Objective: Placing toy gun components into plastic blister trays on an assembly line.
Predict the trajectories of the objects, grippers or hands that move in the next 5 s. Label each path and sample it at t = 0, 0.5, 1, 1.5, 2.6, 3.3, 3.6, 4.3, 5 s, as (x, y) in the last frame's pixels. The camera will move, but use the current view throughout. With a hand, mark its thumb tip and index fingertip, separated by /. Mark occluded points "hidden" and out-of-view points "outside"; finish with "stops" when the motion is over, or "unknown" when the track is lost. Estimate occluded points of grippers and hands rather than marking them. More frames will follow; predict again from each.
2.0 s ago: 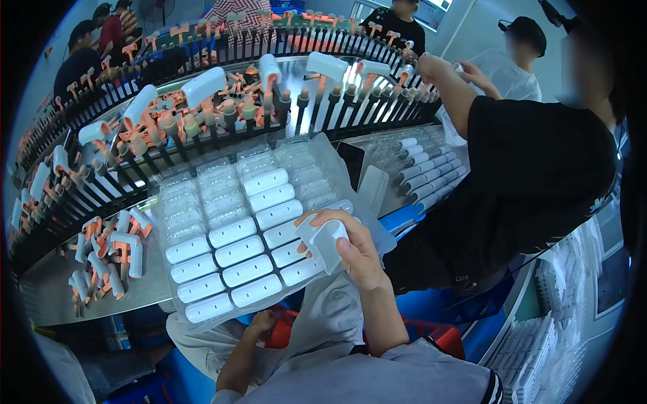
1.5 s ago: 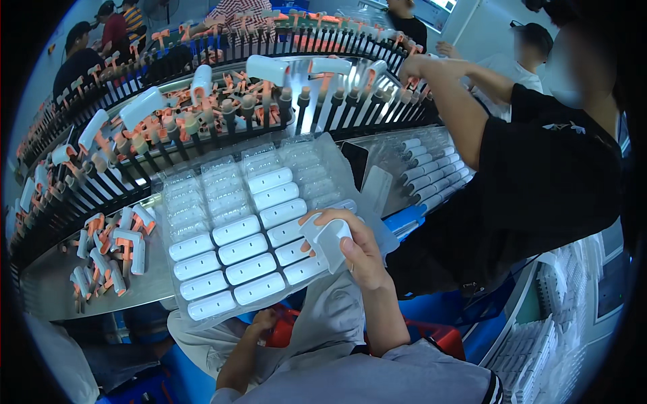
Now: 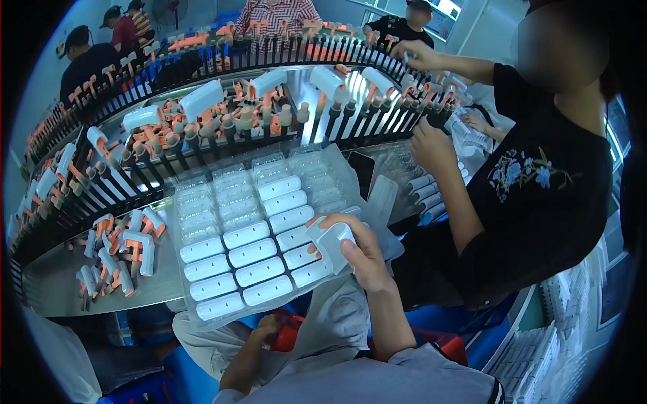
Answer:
white plastic casing: (335, 245) (341, 236) (351, 152) (348, 102) (254, 66) (205, 88) (140, 121) hidden hidden
white plastic casing: (279, 188) (279, 188) (279, 188) (279, 188) (279, 188) (279, 188) (277, 186) (272, 182) (307, 229)
left hand: (285, 322)/(281, 319) (281, 319)/(278, 316) (282, 319)/(280, 316) (285, 316)/(283, 313) (281, 306)/(282, 303) (283, 307)/(283, 304) (283, 311)/(283, 309) (300, 369)/(311, 365) (201, 240)/(200, 225)
right hand: (342, 241)/(320, 226) (344, 225)/(327, 207) (347, 133)/(343, 131) (340, 85)/(346, 86) (239, 72)/(257, 53) (187, 107)/(206, 82) (159, 198)/(159, 132) (272, 184)/(266, 170) (313, 223)/(302, 216)

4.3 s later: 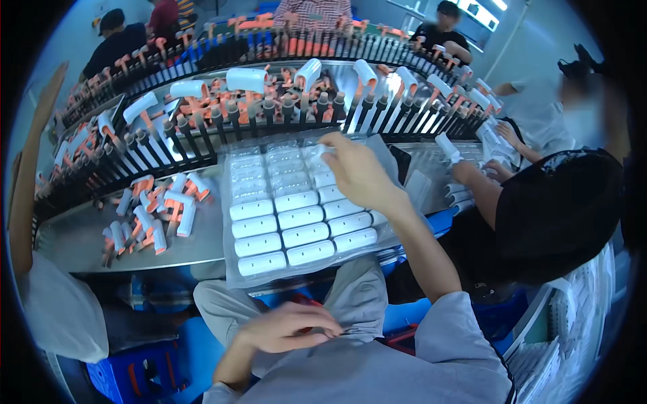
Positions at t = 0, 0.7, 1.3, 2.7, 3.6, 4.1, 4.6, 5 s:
white plastic casing: (328, 157) (354, 200) (359, 197) (366, 197) (369, 200) stops
white plastic casing: (252, 209) (252, 202) (372, 69) hidden hidden hidden hidden hidden
white plastic casing: (296, 201) (296, 201) (296, 201) (301, 197) (354, 147) stops
left hand: (326, 335)/(337, 333) (255, 200)/(256, 186) (382, 73)/(375, 73) (308, 189)/(308, 174) (352, 132)/(357, 136) (352, 133)/(358, 136) stops
right hand: (327, 159)/(322, 147) (359, 197)/(349, 191) (362, 191)/(351, 185) (359, 197)/(358, 184) (364, 197)/(364, 182) (366, 200)/(363, 184) stops

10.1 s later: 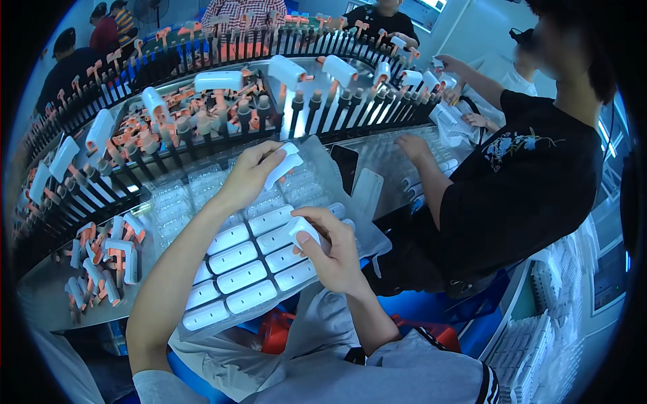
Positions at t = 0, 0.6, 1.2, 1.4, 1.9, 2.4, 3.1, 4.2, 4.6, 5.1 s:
white plastic casing: (304, 234) (304, 234) (303, 234) (303, 234) (304, 234) (301, 221) (291, 226) stops
white plastic casing: (283, 165) (283, 164) (284, 164) (283, 165) (281, 166) (285, 159) (299, 142) (304, 153) stops
left hand: (284, 151)/(292, 157) (285, 152)/(293, 156) (284, 152)/(292, 156) (285, 152)/(293, 156) (284, 153)/(293, 157) (288, 151)/(293, 151) (304, 137)/(303, 141) (308, 143)/(313, 145) stops
right hand: (300, 235)/(293, 214) (299, 235)/(294, 215) (299, 234)/(293, 214) (300, 234)/(294, 214) (297, 236)/(293, 216) (295, 222)/(292, 204) (281, 230)/(271, 212) (291, 233)/(277, 214) stops

